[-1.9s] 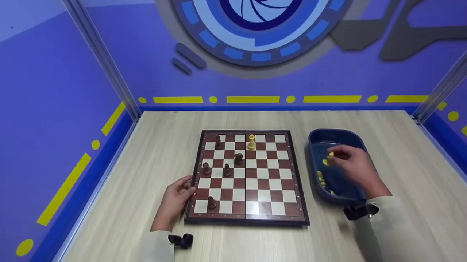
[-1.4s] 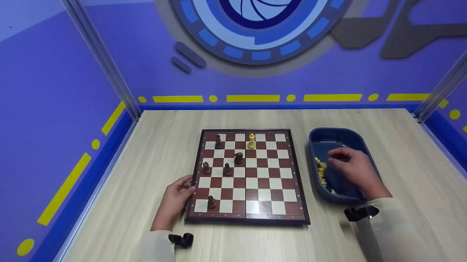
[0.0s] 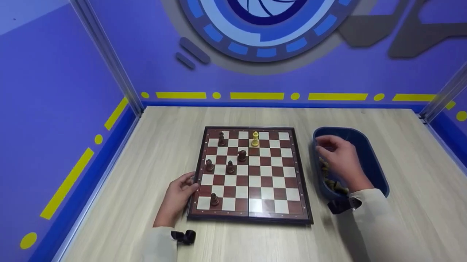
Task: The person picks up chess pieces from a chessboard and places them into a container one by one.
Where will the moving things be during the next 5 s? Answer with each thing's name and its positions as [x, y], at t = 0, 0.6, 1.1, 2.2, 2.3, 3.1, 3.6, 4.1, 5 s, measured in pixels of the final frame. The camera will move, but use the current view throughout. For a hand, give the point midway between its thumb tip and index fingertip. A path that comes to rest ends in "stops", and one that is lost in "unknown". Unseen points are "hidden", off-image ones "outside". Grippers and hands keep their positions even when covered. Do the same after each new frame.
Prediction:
right hand: [318, 146] [307, 143] [299, 142] [288, 141] [287, 142] [280, 140] [273, 139] [267, 138] [260, 138]

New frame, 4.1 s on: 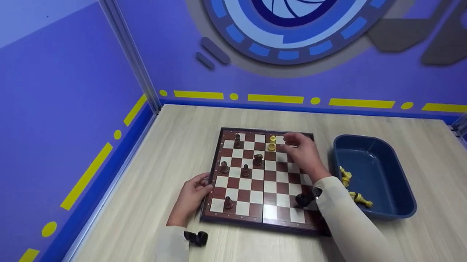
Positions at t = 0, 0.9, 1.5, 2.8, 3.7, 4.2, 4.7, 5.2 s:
yellow chess queen: [272, 143] [272, 143] [272, 143] [277, 138] [293, 141] [303, 144] [310, 147] [318, 149]
right hand: [285, 143] [278, 143] [273, 141] [279, 136] [294, 141] [303, 144] [311, 146] [320, 148]

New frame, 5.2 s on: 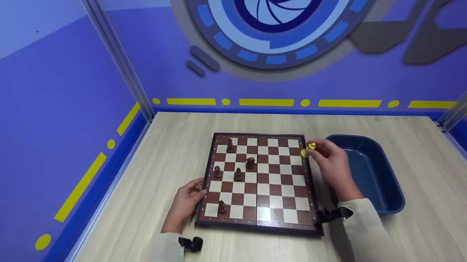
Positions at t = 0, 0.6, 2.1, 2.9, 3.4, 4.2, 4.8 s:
yellow chess queen: [308, 150] [321, 153] [347, 168] hidden hidden hidden hidden
right hand: [310, 148] [322, 152] [349, 167] [351, 165] [345, 163] [327, 160] [309, 164]

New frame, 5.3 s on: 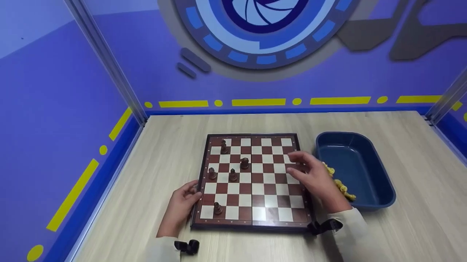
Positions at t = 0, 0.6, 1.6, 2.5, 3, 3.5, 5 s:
dark brown chess pawn: [233, 175] [233, 175] [233, 175] [233, 175] [233, 175] [233, 175] [242, 171]
right hand: [290, 164] [275, 161] [252, 164] [242, 167] [238, 169] [234, 174] [243, 169]

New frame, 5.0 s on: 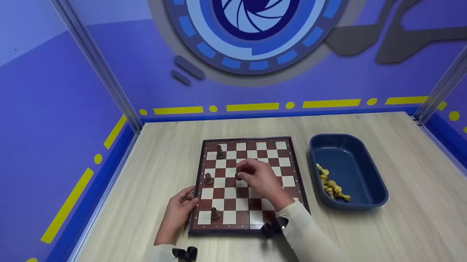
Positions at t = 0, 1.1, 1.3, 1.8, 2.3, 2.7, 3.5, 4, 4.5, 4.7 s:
dark brown chess pawn: [239, 175] [262, 171] [265, 171] [275, 167] [288, 163] [298, 161] [315, 159] [325, 160] [333, 162] [339, 187]
right hand: [239, 173] [265, 168] [267, 169] [276, 165] [291, 160] [300, 157] [317, 154] [326, 154] [334, 154] [339, 152]

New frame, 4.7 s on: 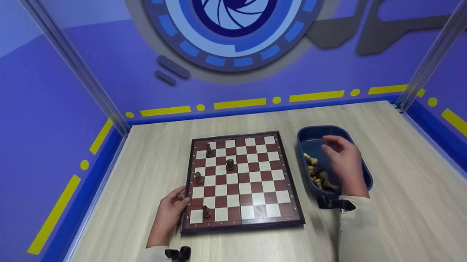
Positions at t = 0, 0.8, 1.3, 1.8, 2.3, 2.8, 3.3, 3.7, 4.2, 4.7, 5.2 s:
right hand: [325, 143] [318, 144] [307, 146] [293, 148] [281, 148] [269, 151] [256, 154] [252, 156] [244, 157] [239, 159] [234, 162]

